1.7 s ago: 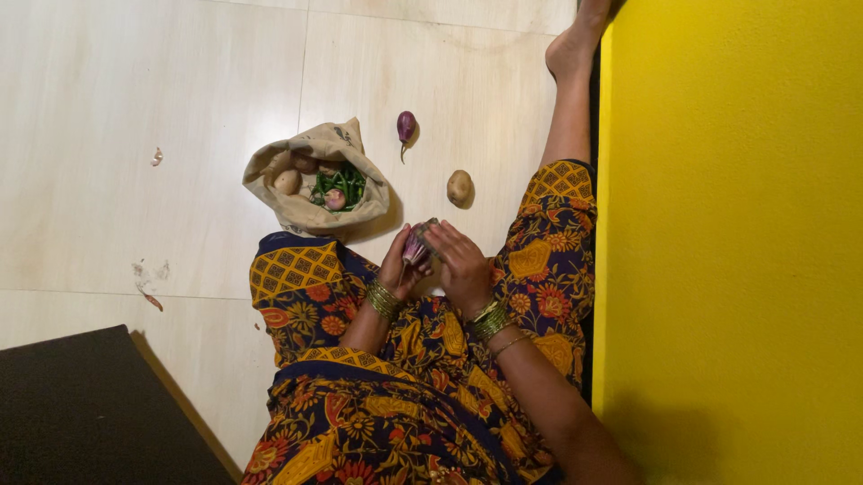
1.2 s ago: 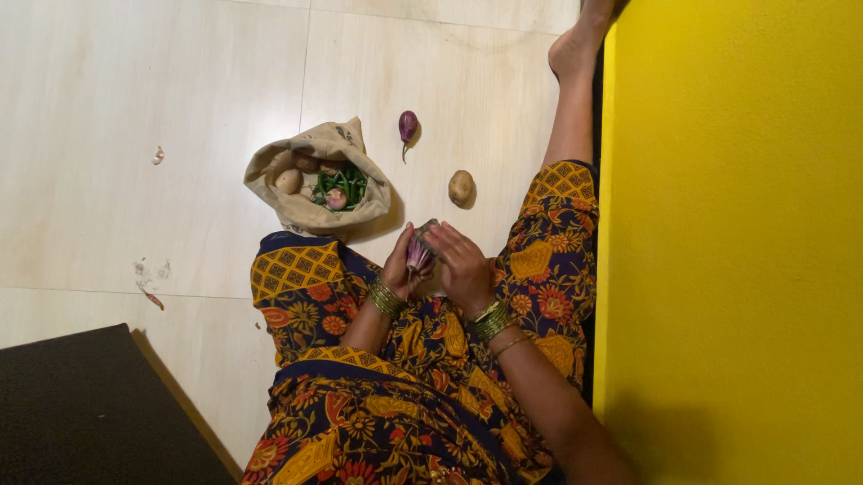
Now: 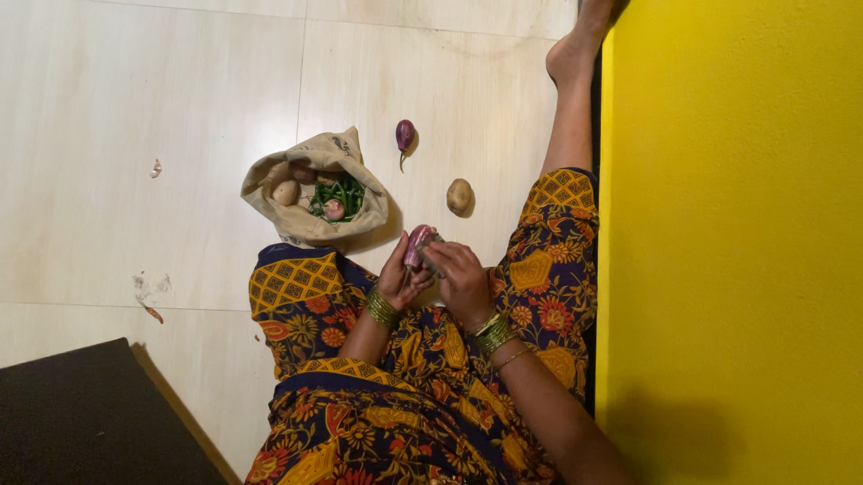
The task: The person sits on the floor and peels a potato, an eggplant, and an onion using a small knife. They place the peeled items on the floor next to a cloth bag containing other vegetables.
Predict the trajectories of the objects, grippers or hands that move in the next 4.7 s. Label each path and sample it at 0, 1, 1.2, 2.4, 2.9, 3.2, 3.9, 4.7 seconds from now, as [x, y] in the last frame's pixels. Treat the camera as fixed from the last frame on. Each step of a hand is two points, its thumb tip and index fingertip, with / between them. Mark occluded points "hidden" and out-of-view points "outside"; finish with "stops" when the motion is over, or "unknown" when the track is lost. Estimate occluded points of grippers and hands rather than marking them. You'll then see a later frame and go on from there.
right hand: [447, 267]/[427, 248] [450, 256]/[435, 234] [442, 258]/[426, 240] [454, 260]/[431, 235] [454, 258]/[432, 233] [426, 272]/[411, 257] [454, 256]/[433, 231] [437, 271]/[412, 255]

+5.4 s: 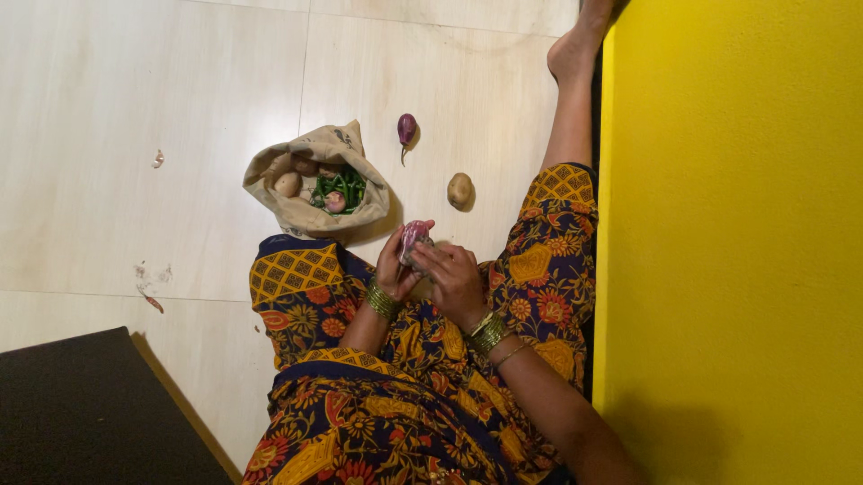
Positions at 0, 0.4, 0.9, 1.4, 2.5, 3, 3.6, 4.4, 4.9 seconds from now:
small purple-and-white striped eggplant: [415, 238] [424, 248] [417, 238] [422, 248] [430, 249] [420, 238] [431, 246] [424, 248] [418, 235]
small grey-green scrub pad: [421, 256] [433, 237] [435, 242] [431, 237] [442, 236] [435, 243] [446, 233] [436, 236] [424, 253]
left hand: [400, 227]/[431, 224] [414, 228]/[436, 250] [407, 227]/[425, 237] [415, 231]/[433, 241] [420, 233]/[441, 243] [408, 229]/[433, 230] [418, 236]/[440, 235] [415, 230]/[437, 246] [404, 225]/[430, 231]
right hand: [436, 270]/[414, 252] [450, 258]/[430, 231] [456, 256]/[432, 232] [451, 255]/[429, 231] [455, 248]/[441, 223] [452, 255]/[431, 235] [465, 247]/[446, 221] [450, 254]/[432, 229] [439, 262]/[419, 242]

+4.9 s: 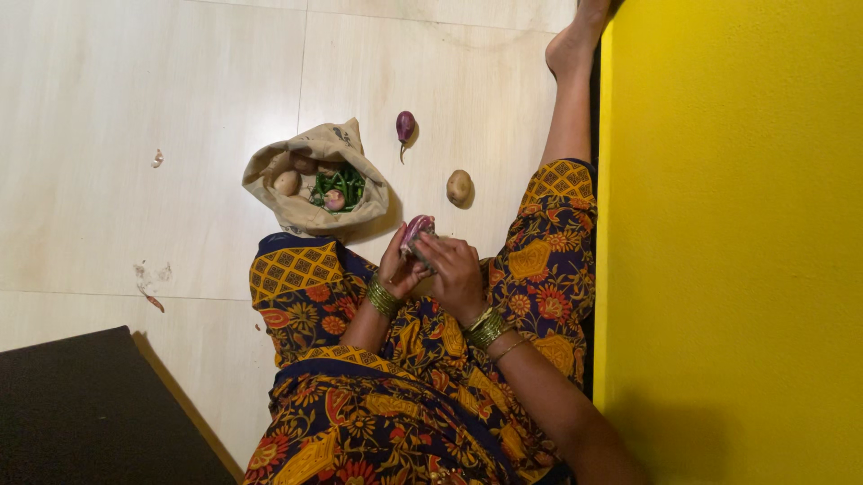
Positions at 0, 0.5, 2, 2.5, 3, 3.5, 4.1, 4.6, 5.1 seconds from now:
small purple-and-white striped eggplant: [417, 233] [424, 241] [426, 242] [423, 233] [420, 231] [431, 244] [424, 235] [418, 231] [432, 243]
small grey-green scrub pad: [422, 251] [441, 231] [439, 231] [432, 242] [438, 244] [441, 232] [431, 240] [436, 242] [443, 231]
left hand: [403, 223]/[429, 229] [412, 227]/[432, 244] [416, 227]/[435, 246] [407, 228]/[431, 227] [403, 224]/[426, 222] [417, 231]/[440, 239] [411, 226]/[433, 227] [403, 224]/[427, 218] [419, 231]/[440, 237]
right hand: [438, 259]/[417, 240] [461, 248]/[441, 220] [455, 245]/[437, 220] [452, 253]/[429, 228] [456, 254]/[438, 222] [461, 250]/[442, 218] [452, 251]/[430, 228] [457, 255]/[436, 223] [462, 252]/[445, 217]

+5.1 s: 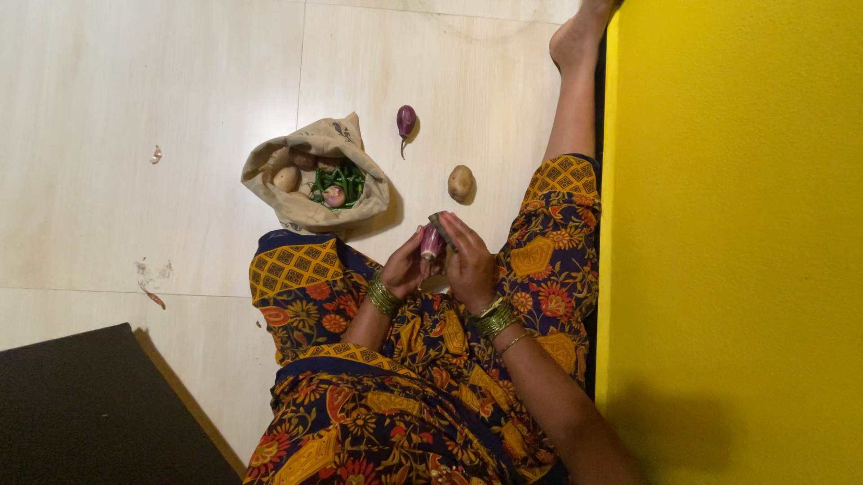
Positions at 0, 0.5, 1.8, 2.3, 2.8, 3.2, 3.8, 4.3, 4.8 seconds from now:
left hand: [418, 229]/[440, 235] [406, 225]/[430, 221] [419, 229]/[435, 231] [419, 228]/[439, 221] [412, 227]/[431, 216] [422, 233]/[439, 229] [418, 227]/[434, 220] [423, 233]/[437, 213] [425, 235]/[440, 225]

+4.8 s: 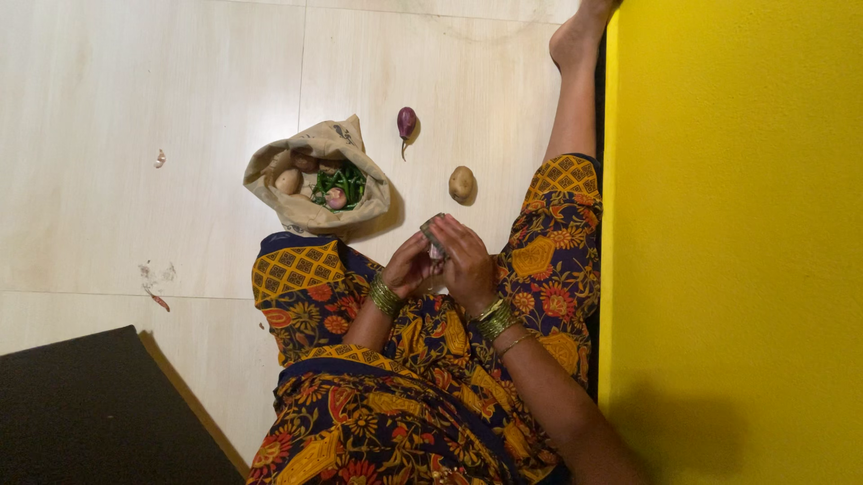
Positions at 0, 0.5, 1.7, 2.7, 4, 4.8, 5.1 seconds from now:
small purple-and-white striped eggplant: [437, 244] [428, 228] [433, 242] [427, 241] [427, 236] [427, 228] [433, 238]
right hand: [455, 247]/[433, 224] [449, 251]/[428, 229] [463, 244]/[444, 214] [452, 250]/[432, 226] [450, 248]/[432, 225] [450, 255]/[428, 231] [462, 246]/[448, 215]

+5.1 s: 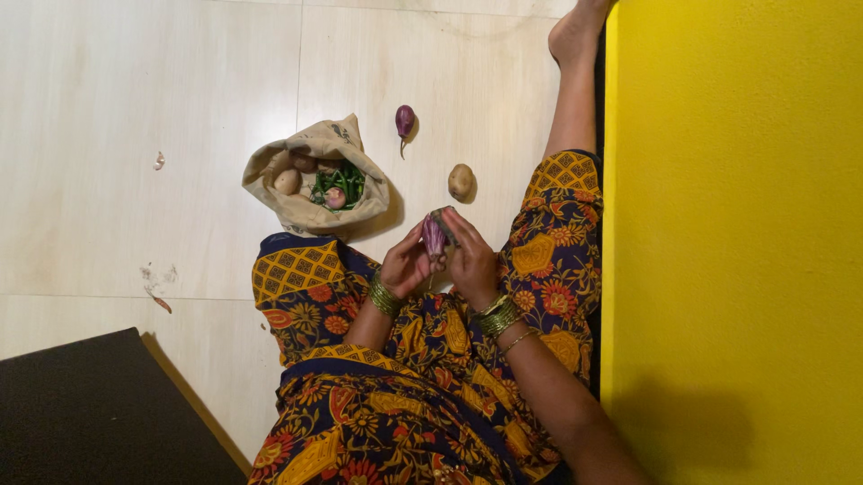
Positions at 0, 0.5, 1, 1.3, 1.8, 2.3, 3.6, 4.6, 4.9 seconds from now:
small grey-green scrub pad: [444, 226] [430, 240] [443, 228] [429, 241] [437, 229] [444, 226] [445, 228] [432, 241] [441, 228]
left hand: [416, 230]/[437, 215] [415, 231]/[430, 217] [412, 232]/[431, 216] [410, 228]/[426, 214] [413, 229]/[433, 218] [420, 230]/[439, 226] [418, 232]/[436, 219] [414, 228]/[433, 223] [419, 234]/[439, 233]
right hand: [461, 245]/[447, 214] [446, 253]/[428, 229] [461, 249]/[443, 215] [449, 256]/[427, 229] [459, 250]/[440, 218] [463, 246]/[445, 215] [461, 250]/[444, 219] [451, 250]/[430, 229] [462, 247]/[443, 215]

